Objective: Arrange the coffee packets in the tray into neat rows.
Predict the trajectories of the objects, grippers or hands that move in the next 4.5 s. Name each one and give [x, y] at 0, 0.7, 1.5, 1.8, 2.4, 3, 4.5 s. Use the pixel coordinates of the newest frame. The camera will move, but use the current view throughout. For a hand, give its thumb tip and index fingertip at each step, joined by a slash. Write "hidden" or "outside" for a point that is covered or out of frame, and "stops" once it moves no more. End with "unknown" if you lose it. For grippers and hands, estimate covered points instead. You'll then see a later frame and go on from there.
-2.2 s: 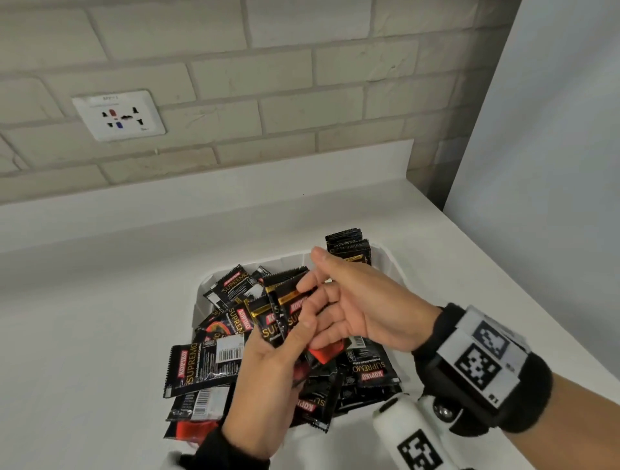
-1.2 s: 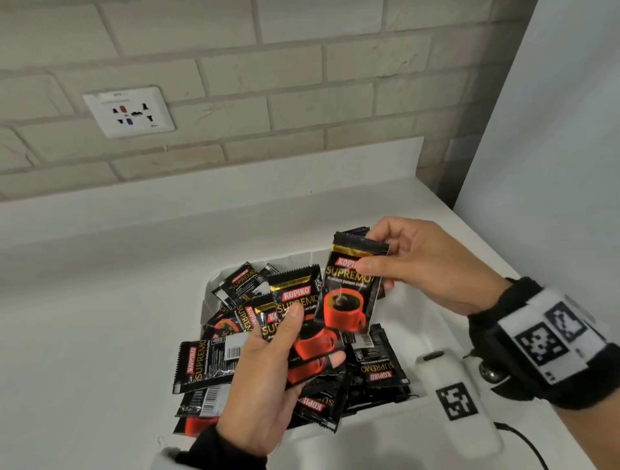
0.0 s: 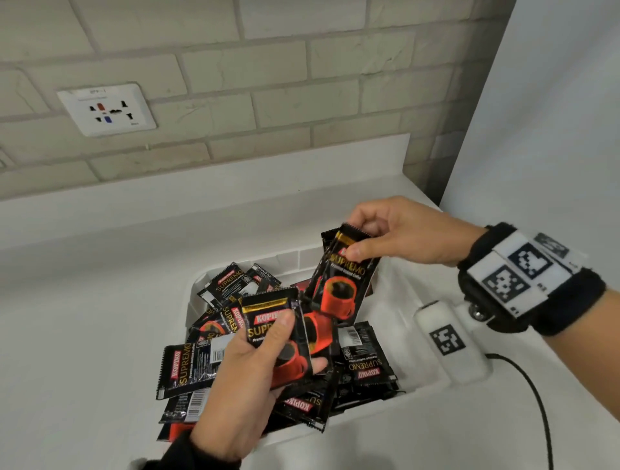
small stack of black coffee packets: [291, 334] [260, 334] [262, 338] [262, 340] [302, 331] [298, 323] [325, 345]
black Kopiko coffee packet: [276, 336] [239, 337] [240, 341] [242, 343] [313, 331] [384, 291] [381, 281]
left hand: [295, 318]/[302, 304] [262, 311]/[254, 301] [254, 317]/[256, 299] [254, 322]/[256, 299] [317, 323]/[315, 308] [302, 324]/[301, 308] [340, 336]/[347, 299]
right hand: [341, 256]/[345, 243] [343, 265]/[356, 255] [347, 265]/[345, 250] [349, 257]/[347, 234] [319, 333]/[332, 280] [378, 297]/[378, 286] [374, 272]/[350, 254]

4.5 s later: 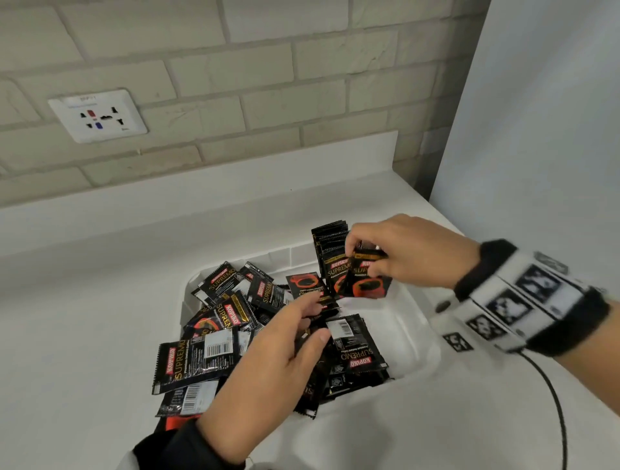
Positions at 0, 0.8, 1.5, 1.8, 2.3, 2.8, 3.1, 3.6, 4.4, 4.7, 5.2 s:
small stack of black coffee packets: [312, 334] [277, 341] hidden hidden hidden hidden hidden hidden hidden hidden hidden
black Kopiko coffee packet: [369, 273] [348, 278] [348, 281] [348, 281] [348, 281] [347, 278] [345, 271] [345, 270] hidden hidden [334, 274]
fanned bunch of black coffee packets: [308, 290] [308, 290] [322, 296] [319, 296] [313, 286] [310, 283] [308, 277] [308, 280] [273, 233] [274, 239] [234, 304]
left hand: [327, 326]/[332, 289] [294, 334]/[307, 305] [333, 320]/[317, 277] [330, 320]/[310, 281] [315, 301]/[304, 290] [303, 293]/[296, 297] [298, 282]/[294, 297] [311, 269]/[292, 295] [263, 223]/[280, 233] [260, 227]/[281, 241] [213, 291]/[236, 297]
right hand: [360, 264]/[337, 248] [340, 266]/[326, 238] [346, 399]/[330, 364] [345, 402]/[335, 372] [346, 401]/[334, 370] [347, 306]/[365, 313] [341, 302]/[348, 301] [340, 296]/[338, 292] [328, 290]/[325, 296] [316, 316]/[317, 306] [340, 348]/[333, 303]

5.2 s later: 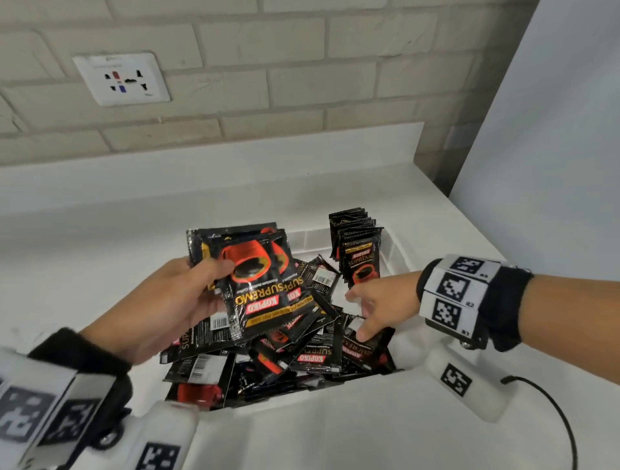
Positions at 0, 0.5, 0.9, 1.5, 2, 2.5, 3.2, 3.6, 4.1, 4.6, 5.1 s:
fanned bunch of black coffee packets: [252, 279] [237, 288] [246, 297] [252, 303] [277, 295] [299, 314] [289, 307] [282, 309] [279, 298] [274, 296] [274, 276]
handful of black coffee packets: [366, 341] [361, 342] [359, 336] [404, 297] [325, 282] [321, 295] [326, 316] hidden hidden hidden hidden
black Kopiko coffee packet: hidden hidden hidden hidden hidden hidden hidden [356, 266] [332, 312] [343, 309] [311, 298]
left hand: [232, 264]/[254, 273] [220, 280]/[240, 285] [228, 291]/[247, 298] [229, 291]/[249, 290] [277, 284]/[300, 279] [309, 300]/[337, 302] [312, 307]/[331, 296] [323, 336]/[320, 303] [326, 346]/[322, 304] [298, 297]/[311, 292] [299, 291]/[318, 281]
right hand: [350, 335]/[345, 290] [344, 353]/[339, 320] [348, 356]/[347, 338] [410, 312]/[392, 283] [322, 305]/[319, 263] [314, 306]/[325, 270] [318, 317]/[317, 288] [351, 276]/[342, 271] [320, 322]/[324, 289] [333, 317]/[336, 298] [301, 322]/[287, 281]

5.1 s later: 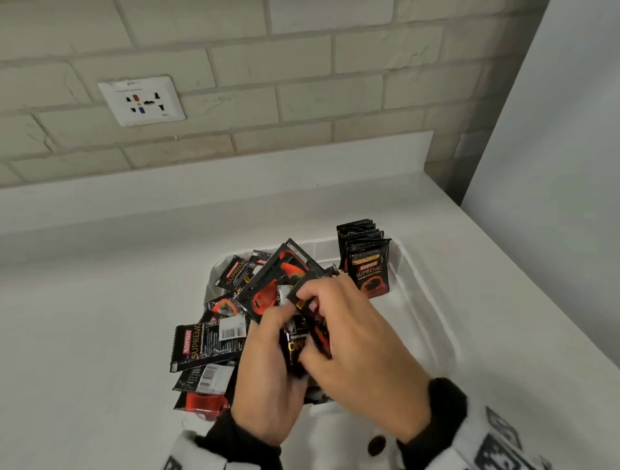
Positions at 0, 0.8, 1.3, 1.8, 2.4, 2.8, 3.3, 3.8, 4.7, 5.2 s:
fanned bunch of black coffee packets: [279, 289] [270, 294] [263, 281] [281, 281] [291, 278] [292, 281] [268, 294] [246, 295] [265, 296] [291, 286]
black Kopiko coffee packet: [315, 310] [326, 314] [320, 302] [326, 318] [336, 319] [337, 319] [372, 283] [374, 280] [372, 284] [370, 277]
black Kopiko coffee packet: hidden hidden hidden hidden hidden hidden [280, 312] [256, 315] [275, 316] [314, 312]
left hand: [304, 303]/[322, 294] [301, 307]/[304, 279] [300, 289]/[300, 262] [312, 305]/[314, 271] [330, 299]/[326, 272] [326, 308]/[329, 274] [287, 300]/[290, 270] [259, 301]/[255, 265] [279, 302]/[280, 269] [325, 300]/[323, 268]
right hand: [305, 334]/[291, 294] [325, 313]/[332, 289] [316, 299]/[314, 301] [326, 296]/[350, 292] [331, 305]/[334, 267] [331, 306]/[340, 265] [368, 276]/[376, 257] [366, 266]/[367, 264] [369, 262]/[371, 248] [312, 317]/[332, 275]

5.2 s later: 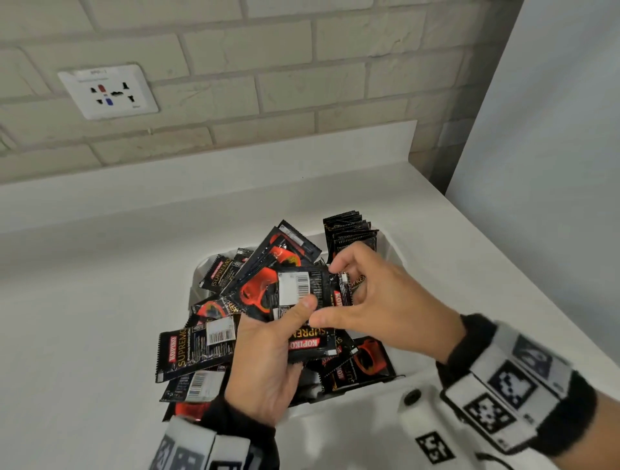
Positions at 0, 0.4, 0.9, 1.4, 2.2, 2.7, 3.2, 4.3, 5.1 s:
fanned bunch of black coffee packets: [279, 286] [281, 289] [266, 293] [252, 288] [291, 336] [287, 311] [274, 306] [282, 300] [286, 300]
black Kopiko coffee packet: [305, 312] [313, 321] [335, 308] [335, 322] [350, 335] [405, 245] [383, 272] [343, 297] [352, 307]
left hand: [316, 299]/[312, 265] [290, 287]/[312, 271] [286, 290]/[292, 278] [277, 284]/[278, 267] [301, 331]/[320, 323] [301, 313]/[306, 299] [296, 304]/[299, 290] [325, 303]/[322, 281] [323, 319]/[322, 296]
right hand: [303, 318]/[322, 273] [323, 309]/[331, 278] [329, 304]/[335, 283] [334, 321]/[313, 304] [361, 288]/[342, 307] [407, 235]/[393, 235] [387, 281]/[367, 253] [365, 307]/[331, 278] [347, 298]/[340, 258]

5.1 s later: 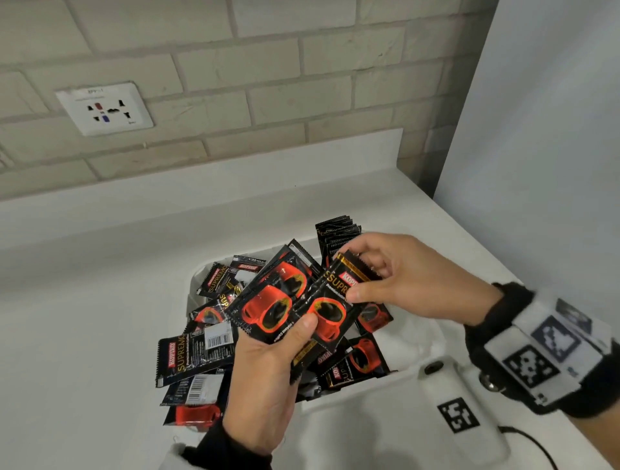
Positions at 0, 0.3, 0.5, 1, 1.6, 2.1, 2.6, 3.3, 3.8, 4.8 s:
fanned bunch of black coffee packets: [281, 300] [242, 291] [242, 294] [233, 292] [241, 294] [242, 293] [284, 284] [284, 285] [285, 302] [275, 285]
black Kopiko coffee packet: [339, 298] [383, 266] [375, 307] [351, 282] [351, 280] [365, 308] stops
black Kopiko coffee packet: hidden [247, 315] [245, 315] [236, 313] [243, 314] [244, 315] [295, 308] [320, 291] [336, 309] [314, 309]
left hand: [316, 317]/[315, 295] [256, 291]/[259, 276] [255, 293]/[258, 279] [250, 294]/[250, 278] [257, 293]/[254, 275] [258, 291]/[256, 277] [312, 298]/[315, 275] [270, 290]/[286, 280] [290, 299]/[290, 291] [285, 298]/[274, 267]
right hand: [339, 296]/[330, 259] [385, 259]/[381, 243] [374, 291]/[370, 290] [348, 280]/[335, 256] [345, 272]/[341, 250] [346, 267]/[345, 235] [289, 323]/[308, 288] [320, 289]/[324, 282] [330, 300]/[306, 271] [310, 304]/[295, 252]

